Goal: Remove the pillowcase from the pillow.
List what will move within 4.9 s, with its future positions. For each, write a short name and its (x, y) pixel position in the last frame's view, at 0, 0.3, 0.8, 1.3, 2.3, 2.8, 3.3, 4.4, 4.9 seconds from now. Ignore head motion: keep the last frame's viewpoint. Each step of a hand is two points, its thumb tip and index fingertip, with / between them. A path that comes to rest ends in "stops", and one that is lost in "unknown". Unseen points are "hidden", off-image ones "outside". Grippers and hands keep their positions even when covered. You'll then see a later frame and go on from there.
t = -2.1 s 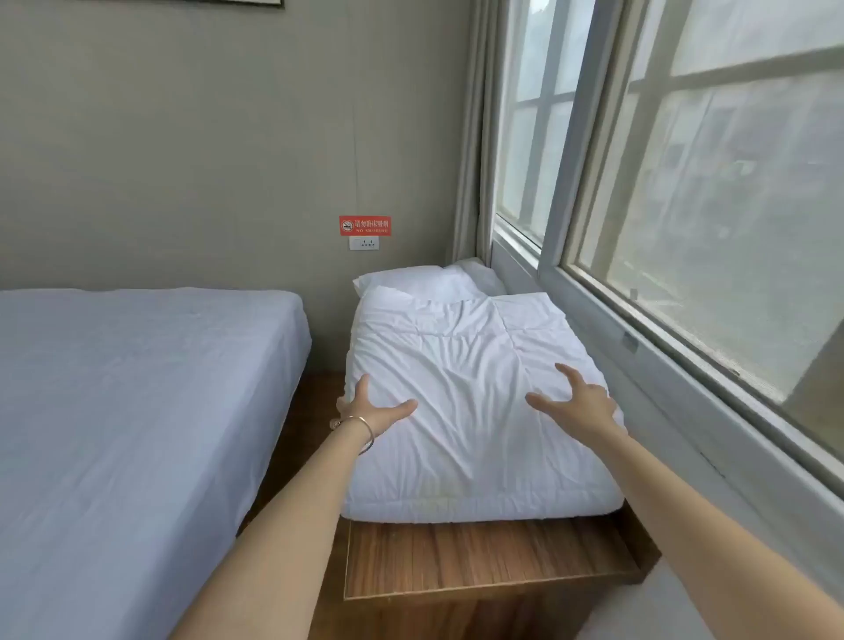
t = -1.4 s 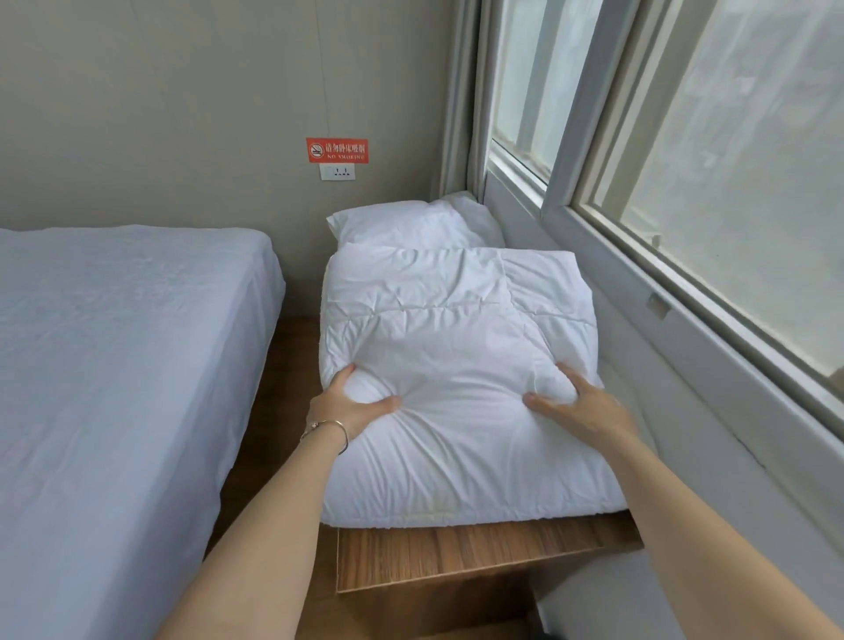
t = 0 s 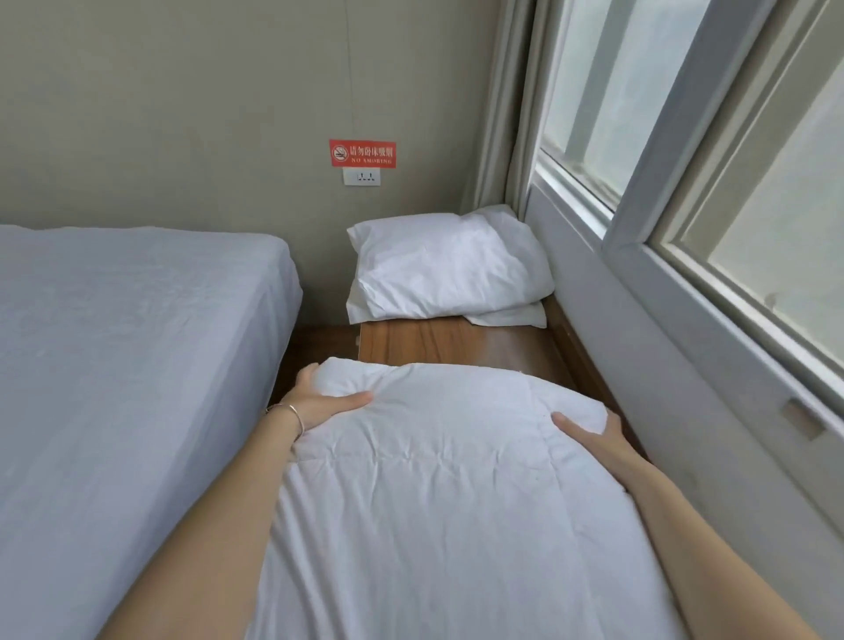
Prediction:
white quilted duvet: (455, 508) (453, 499) (446, 478) (246, 354) (150, 221) (149, 193) (92, 180) (43, 233) (55, 179)
left hand: (376, 395)/(320, 367) (365, 397)/(328, 399) (355, 383)/(344, 406) (165, 263)/(153, 269) (37, 177)/(25, 186) (58, 171)/(48, 188) outside outside outside
right hand: (551, 412)/(598, 405) (533, 402)/(569, 404) (528, 409)/(541, 417) (305, 248)/(336, 270) (152, 152)/(164, 159) (120, 133)/(135, 144) (30, 118)/(51, 132) (11, 212)/(4, 198) (25, 169)/outside

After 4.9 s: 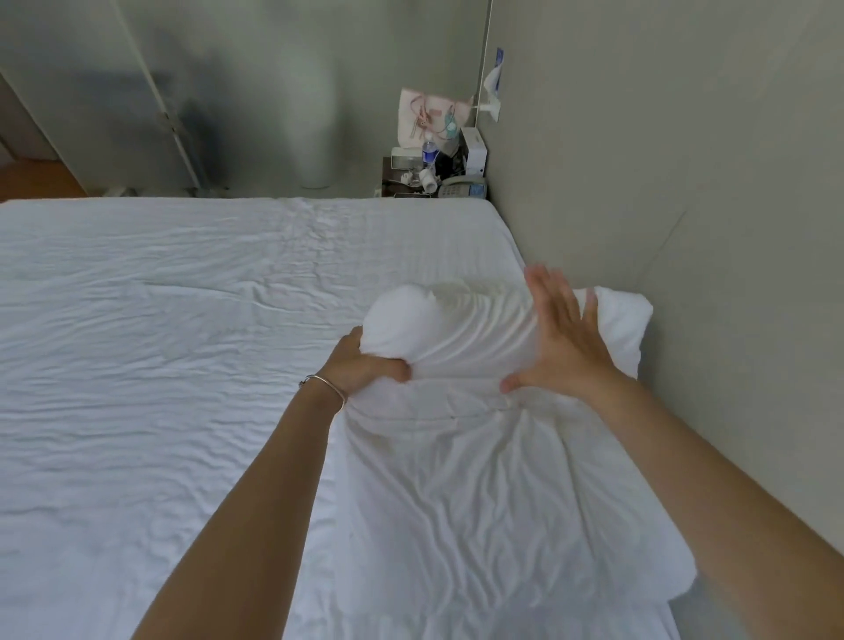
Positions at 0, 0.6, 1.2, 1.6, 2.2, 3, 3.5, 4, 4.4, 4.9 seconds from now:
white quilted duvet: (501, 455) outside outside outside outside outside outside outside outside outside
left hand: (412, 374)/(399, 342) outside outside outside outside outside outside (171, 586)/(205, 530) (116, 469)/(133, 441) (16, 593)/(28, 532)
right hand: (496, 389)/(533, 266) outside/(535, 614) outside outside outside outside outside outside/(274, 610) outside/(278, 602) outside

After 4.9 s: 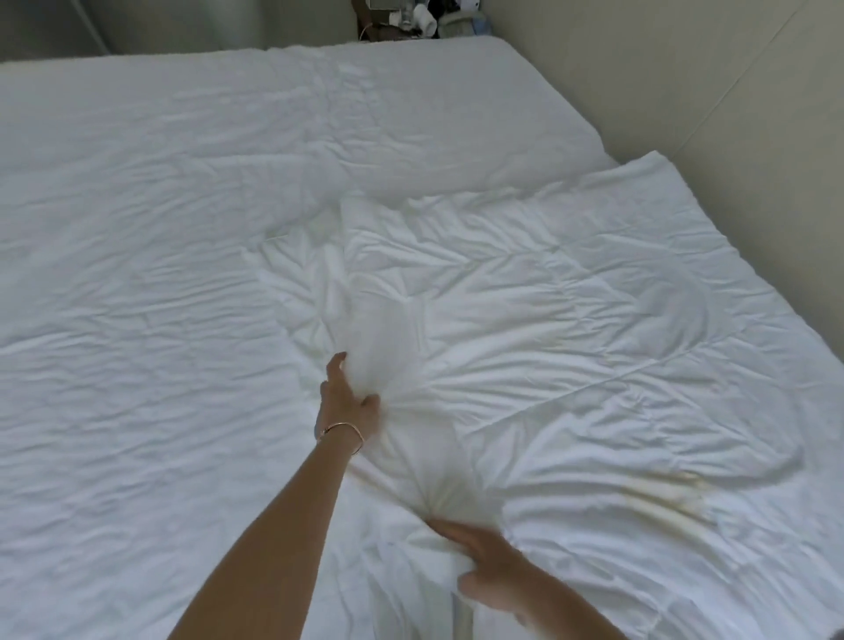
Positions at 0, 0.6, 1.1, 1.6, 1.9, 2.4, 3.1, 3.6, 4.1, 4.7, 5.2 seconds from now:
white quilted duvet: (561, 402) (581, 367) (587, 370) (540, 336) (520, 335) (521, 322) (530, 320) (558, 301) (563, 294) (583, 298) (567, 298)
left hand: (372, 395)/(340, 358) (426, 387)/(392, 367) (538, 411)/(500, 379) (408, 295)/(330, 267) (417, 321)/(394, 297) (442, 332)/(424, 305) (401, 266)/(358, 263) (441, 249)/(406, 222) (453, 242)/(456, 227) (492, 267)/(491, 259) (427, 241)/(416, 228)
right hand: (459, 588)/(419, 530) (528, 410)/(527, 362) (578, 426)/(564, 385) (450, 330)/(433, 284) (442, 304)/(442, 270) (445, 246)/(436, 208) (471, 266)/(467, 241) (506, 215)/(494, 200) (483, 169)/(481, 150) (474, 224)/(497, 185) (510, 258)/(494, 211)

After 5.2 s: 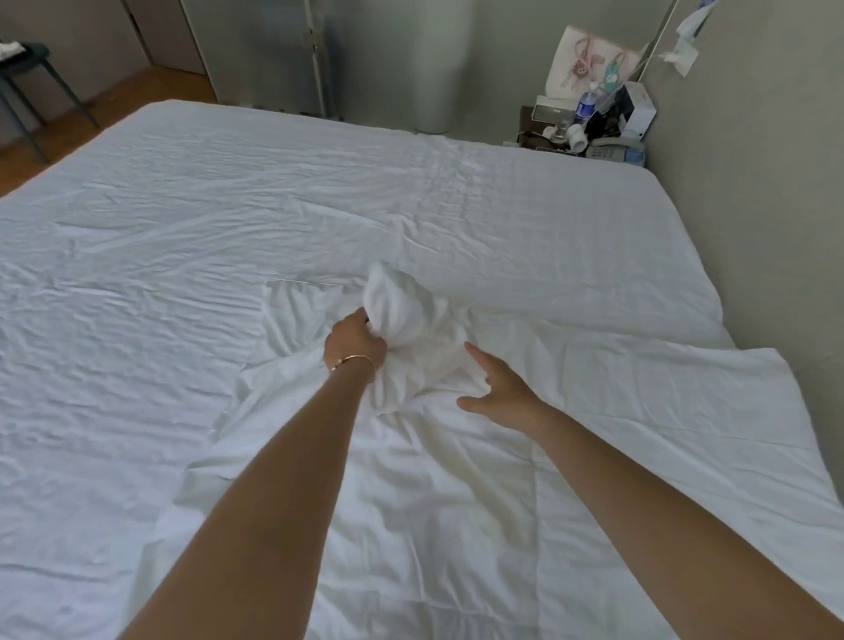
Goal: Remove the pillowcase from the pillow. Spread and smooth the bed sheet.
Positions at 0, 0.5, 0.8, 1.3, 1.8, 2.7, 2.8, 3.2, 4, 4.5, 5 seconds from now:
white quilted duvet: (508, 482) (493, 423) (458, 420) (460, 422) (503, 452) (526, 378) (534, 345) (492, 344) (473, 389) (462, 537) outside
left hand: (368, 342)/(372, 325) (412, 359)/(388, 372) (312, 318)/(312, 308) (387, 362)/(386, 341) (422, 404)/(446, 331) (466, 249)/(455, 237) (464, 198)/(455, 181) (492, 303)/(467, 271) (461, 333)/(455, 314) (440, 575)/(434, 518) outside
right hand: (455, 400)/(469, 340) (433, 375)/(410, 294) (399, 327)/(412, 321) (429, 386)/(418, 337) (549, 410)/(569, 383) (637, 270)/(648, 272) (645, 224)/(660, 206) (504, 320)/(527, 301) (509, 352)/(510, 334) (446, 594)/(457, 547) outside

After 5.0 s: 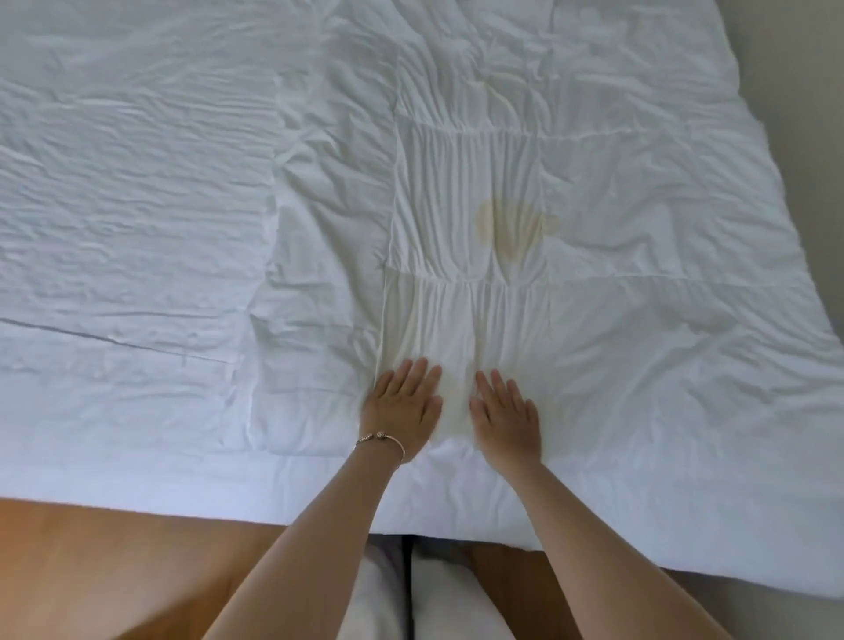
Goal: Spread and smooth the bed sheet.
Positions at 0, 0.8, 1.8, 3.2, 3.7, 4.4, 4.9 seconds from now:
white quilted duvet: (527, 257) outside stops
left hand: (436, 394)/(436, 359) outside outside outside outside outside outside
right hand: (478, 399)/(481, 372) outside outside outside outside outside outside

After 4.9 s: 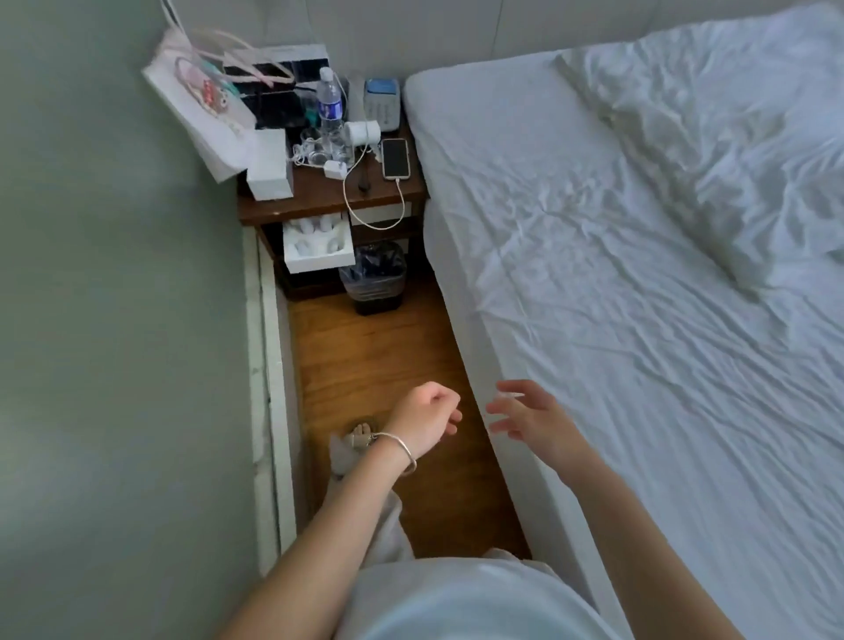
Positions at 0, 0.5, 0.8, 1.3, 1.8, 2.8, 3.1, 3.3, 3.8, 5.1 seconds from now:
white quilted duvet: (732, 139) (732, 139) (732, 139) (732, 139) (729, 92) (639, 111) (633, 109) (625, 110) (610, 86) (562, 120)
left hand: (453, 392)/(463, 399) (511, 175)/(514, 189) (568, 154)/(568, 165) (634, 142)/(627, 140) (632, 145)/(660, 107) (513, 145)/(520, 154) (510, 133)/(514, 148) (504, 126)/(505, 123) (520, 86)/(501, 73) (506, 169)/(512, 147)
right hand: (494, 397)/(492, 387) (527, 197)/(541, 203) (586, 186)/(595, 196) (655, 161)/(682, 164) (643, 172)/(675, 152) (557, 189)/(554, 193) (526, 184)/(548, 178) (512, 175)/(542, 154) (534, 151)/(530, 107) (508, 181)/(517, 176)

